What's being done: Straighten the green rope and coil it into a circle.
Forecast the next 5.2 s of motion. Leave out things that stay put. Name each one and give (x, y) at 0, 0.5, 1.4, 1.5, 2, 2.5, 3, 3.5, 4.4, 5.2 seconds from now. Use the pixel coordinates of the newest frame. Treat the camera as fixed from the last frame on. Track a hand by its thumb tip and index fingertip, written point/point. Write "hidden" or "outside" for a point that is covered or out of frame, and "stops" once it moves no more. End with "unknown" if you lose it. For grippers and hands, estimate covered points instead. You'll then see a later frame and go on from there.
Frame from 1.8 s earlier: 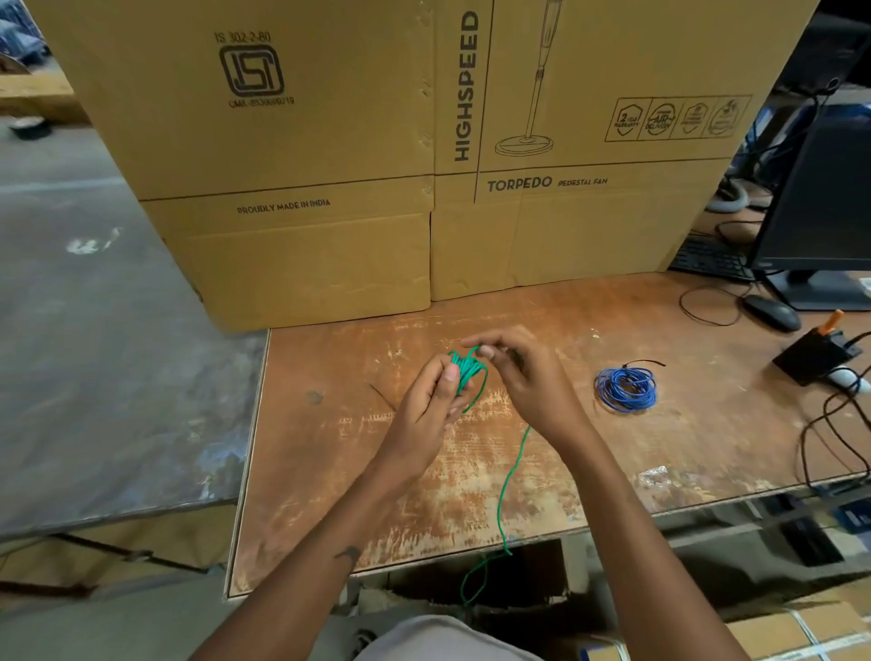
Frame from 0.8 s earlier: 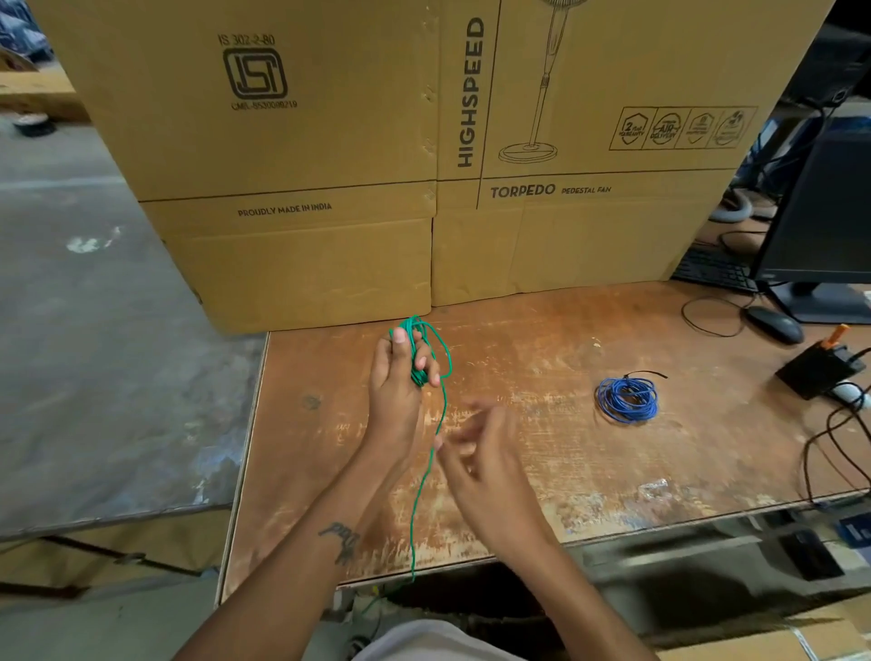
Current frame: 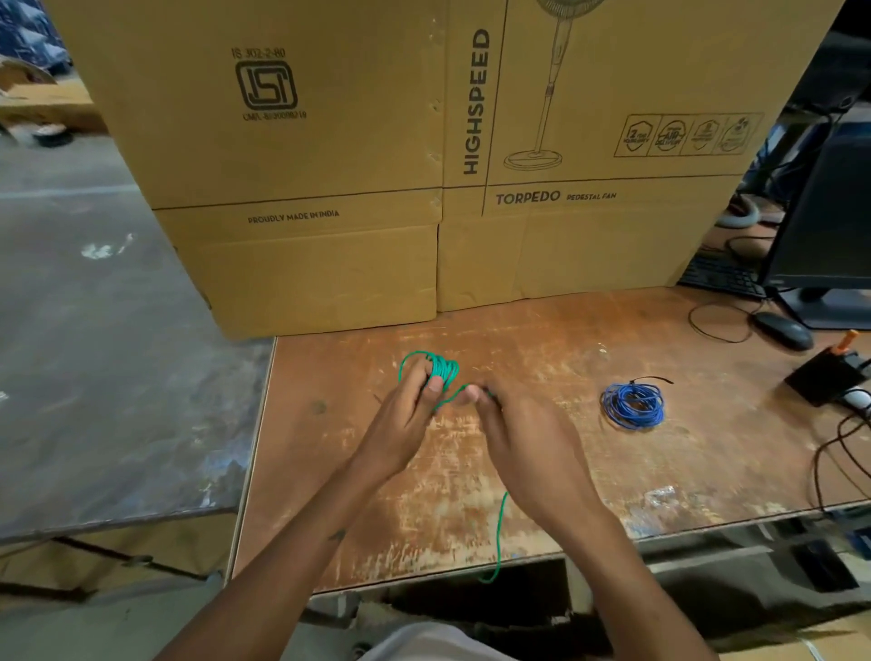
green rope: (441, 369) (457, 370) (468, 390) (465, 389) (424, 331) (464, 383) (448, 367) (441, 362) (471, 418) (454, 429)
left hand: (440, 374)/(439, 390) (439, 360)/(453, 388) (454, 381)/(481, 382) (450, 378)/(475, 388) (403, 323)/(436, 332) (453, 378)/(479, 390) (408, 338)/(450, 362) (442, 362)/(448, 384) (454, 389)/(473, 399) (428, 385)/(448, 412)
right hand: (470, 389)/(463, 397) (476, 412)/(453, 408) (476, 356)/(485, 366) (479, 359)/(480, 370) (442, 448)/(425, 427) (474, 349)/(482, 358) (476, 391)/(454, 384) (451, 412)/(453, 421) (453, 414)/(444, 368) (442, 397)/(431, 382)

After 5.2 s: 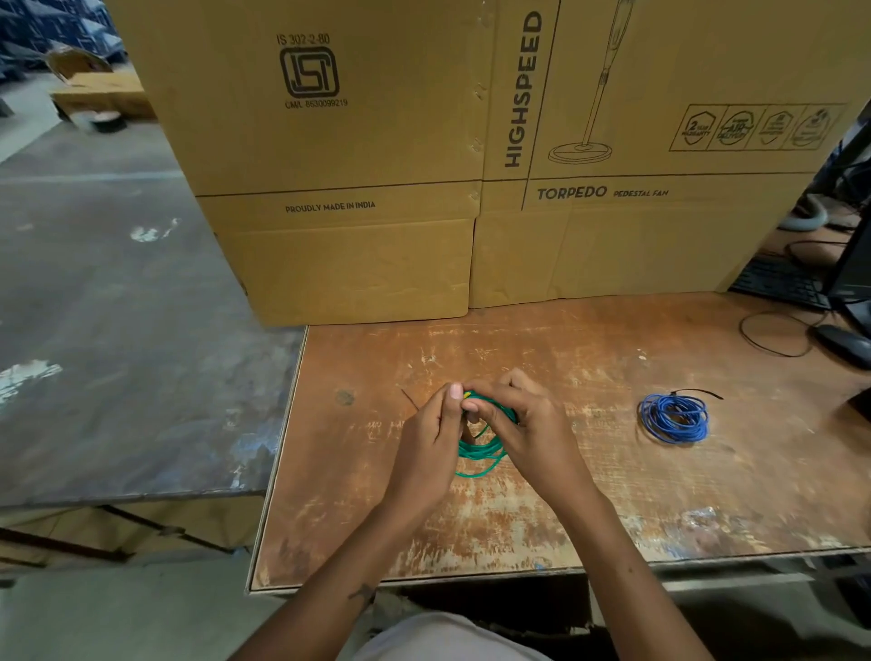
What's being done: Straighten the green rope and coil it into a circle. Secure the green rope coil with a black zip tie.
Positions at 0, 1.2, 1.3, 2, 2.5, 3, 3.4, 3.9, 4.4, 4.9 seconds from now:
green rope: (483, 433) (463, 408) (462, 407) (412, 415) (390, 433) (411, 425) (437, 432) (444, 426) (455, 429) (464, 433)
black zip tie: (411, 401) (411, 401) (411, 401) (440, 397) (424, 392) (450, 386) (483, 407) (490, 417) (501, 415) (513, 426)
left hand: (458, 386)/(478, 414) (441, 371)/(457, 358) (436, 370)/(453, 360) (381, 394)/(392, 407) (360, 413)/(372, 422) (386, 404)/(400, 394) (415, 410)/(431, 397) (420, 406)/(437, 402) (423, 398)/(443, 423) (432, 403)/(458, 412)
right hand: (472, 399)/(462, 382) (458, 375)/(446, 359) (456, 372)/(445, 358) (444, 403)/(435, 405) (428, 405)/(431, 411) (428, 399)/(435, 401) (461, 406)/(476, 425) (467, 413)/(463, 414) (485, 414)/(483, 413) (500, 429)/(499, 427)

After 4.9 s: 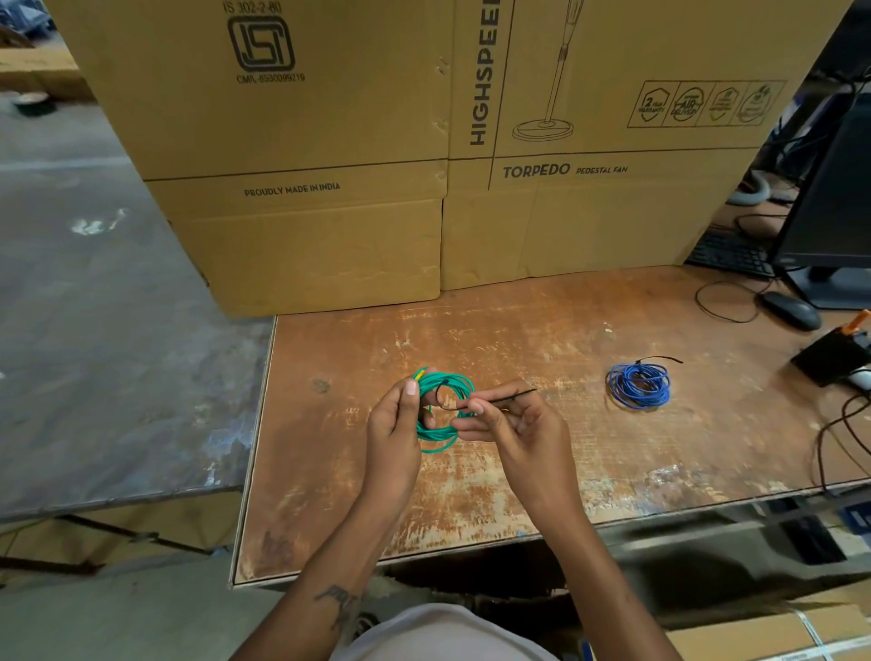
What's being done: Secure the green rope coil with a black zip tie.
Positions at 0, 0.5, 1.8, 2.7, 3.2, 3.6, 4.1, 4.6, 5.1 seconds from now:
green rope: (442, 410) (458, 411) (466, 415) (461, 416) (476, 413) (476, 411) (488, 419) (490, 436) (497, 433)
black zip tie: (490, 401) (494, 407) (513, 401) (477, 429) (473, 418) (473, 421) (477, 386) (471, 383) (486, 375)
left hand: (409, 383)/(436, 391) (428, 385)/(448, 380) (448, 390)/(461, 371) (433, 362)/(472, 382) (454, 381)/(449, 360) (452, 382)/(461, 364) (466, 386)/(485, 410) (472, 386)/(477, 404) (475, 378)/(480, 381)
right hand: (478, 403)/(477, 401) (484, 412)/(486, 406) (507, 404)/(517, 400) (490, 428)/(491, 429) (485, 431)/(486, 430) (482, 423)/(489, 435) (492, 415)/(504, 437) (490, 412)/(491, 403) (504, 384)/(509, 371)

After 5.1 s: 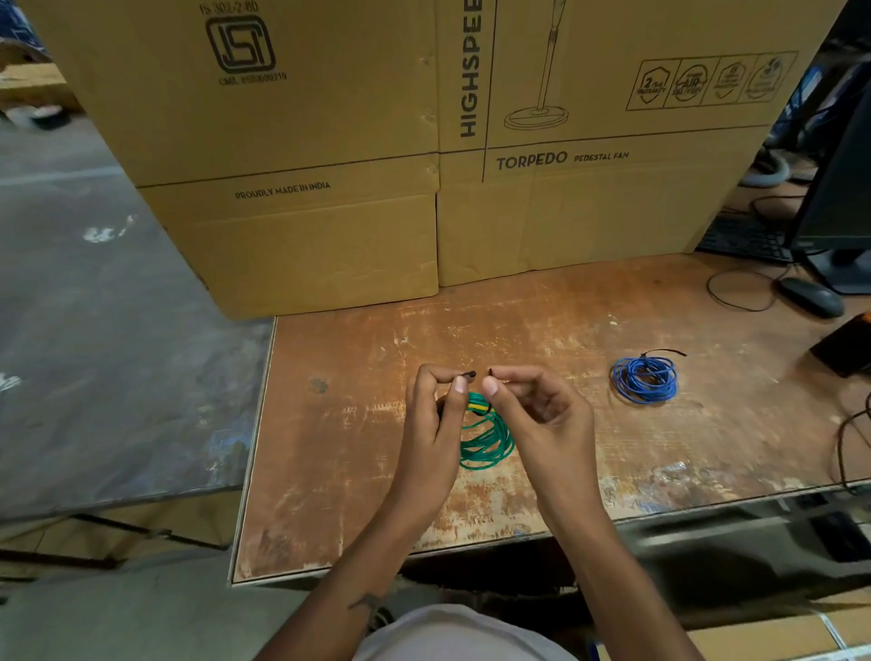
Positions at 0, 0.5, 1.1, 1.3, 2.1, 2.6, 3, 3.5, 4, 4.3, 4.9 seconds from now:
green rope: (483, 433) (476, 436) (475, 435) (473, 436) (466, 434) (465, 440) (461, 456) (467, 460) (469, 460) (475, 474) (473, 459)
black zip tie: (471, 375) (471, 373) (472, 374) (469, 374) (461, 374) (465, 379) (471, 416) (470, 413) (472, 409) (489, 396) (476, 376)
left hand: (461, 377)/(467, 381) (460, 375)/(471, 369) (460, 377)/(468, 370) (458, 378)/(466, 373) (449, 377)/(458, 375) (455, 389)/(462, 387) (457, 399)/(469, 401) (469, 396)/(472, 405) (472, 395)/(468, 409) (469, 424)/(467, 433) (467, 407)/(455, 424)
right hand: (489, 383)/(494, 369) (480, 393)/(480, 380) (482, 390)/(479, 382) (479, 390)/(475, 383) (470, 386)/(467, 382) (469, 390)/(496, 365) (465, 392)/(463, 386) (471, 388)/(469, 388) (472, 387)/(470, 387) (503, 358)/(502, 364) (464, 395)/(470, 396)

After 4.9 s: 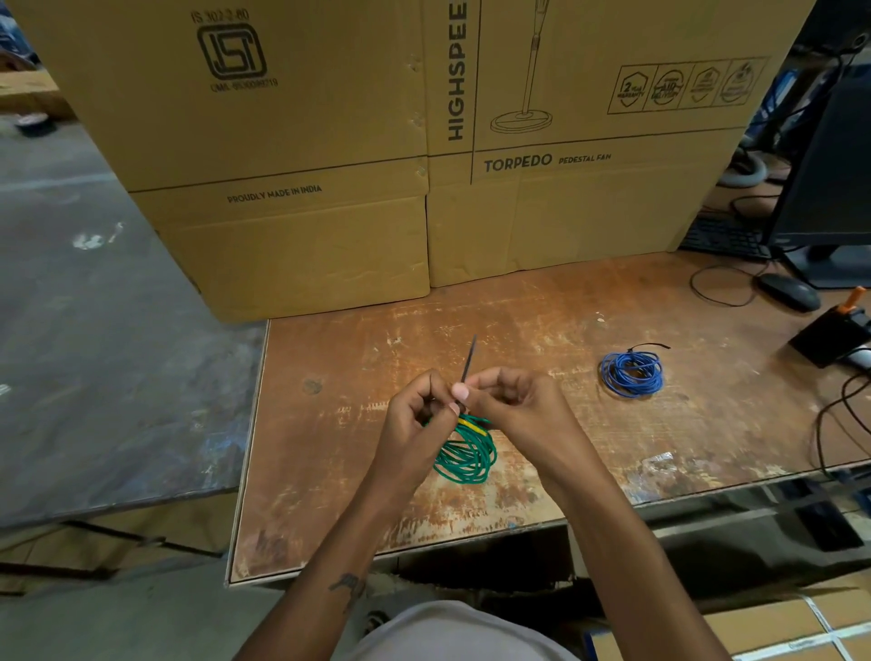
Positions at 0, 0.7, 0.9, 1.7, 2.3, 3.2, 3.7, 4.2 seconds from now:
green rope: (465, 448) (458, 439) (450, 425) (454, 413) (463, 415) (475, 424) (482, 427) (482, 434)
black zip tie: (467, 369) (472, 358) (448, 344) (461, 336) (475, 339) (491, 347) (496, 352) (499, 354)
left hand: (458, 399)/(448, 416) (448, 387)/(444, 404) (439, 372)/(440, 383) (454, 385)/(445, 374) (468, 401)/(460, 375) (486, 407)/(479, 382) (491, 412)/(482, 392) (478, 385)/(478, 400)
right hand: (455, 388)/(461, 388) (468, 367)/(466, 376) (449, 390)/(449, 376) (493, 371)/(486, 369) (485, 384)/(479, 383) (489, 393)/(519, 392) (494, 393)/(526, 380) (488, 372)/(482, 384)

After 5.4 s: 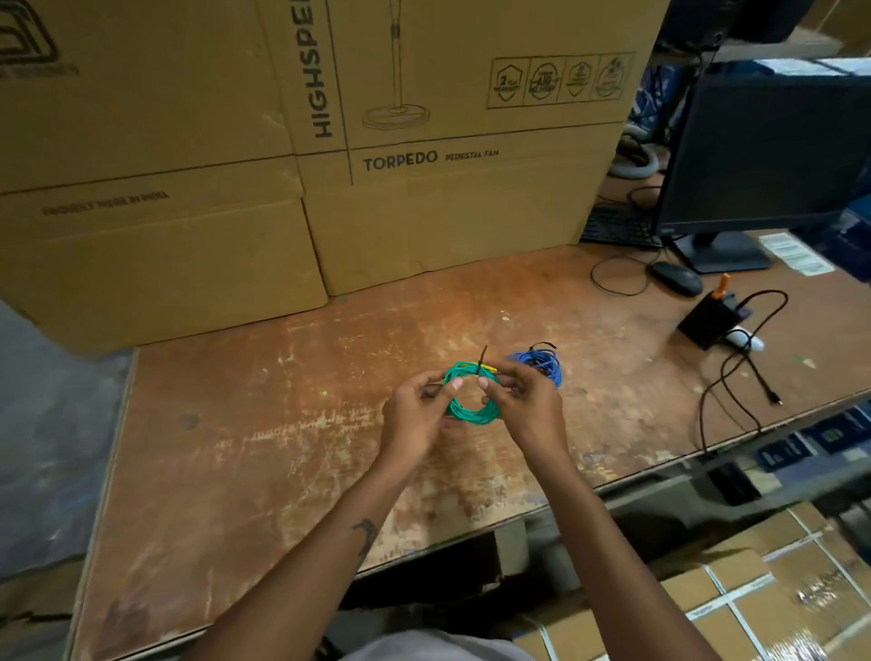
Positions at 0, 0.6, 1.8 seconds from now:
green rope: (472, 393) (493, 383) (497, 377)
left hand: (458, 381)/(455, 377) (492, 383)/(481, 385) (482, 407)/(478, 379)
right hand: (483, 380)/(488, 365) (507, 369)/(508, 360) (491, 392)/(504, 380)

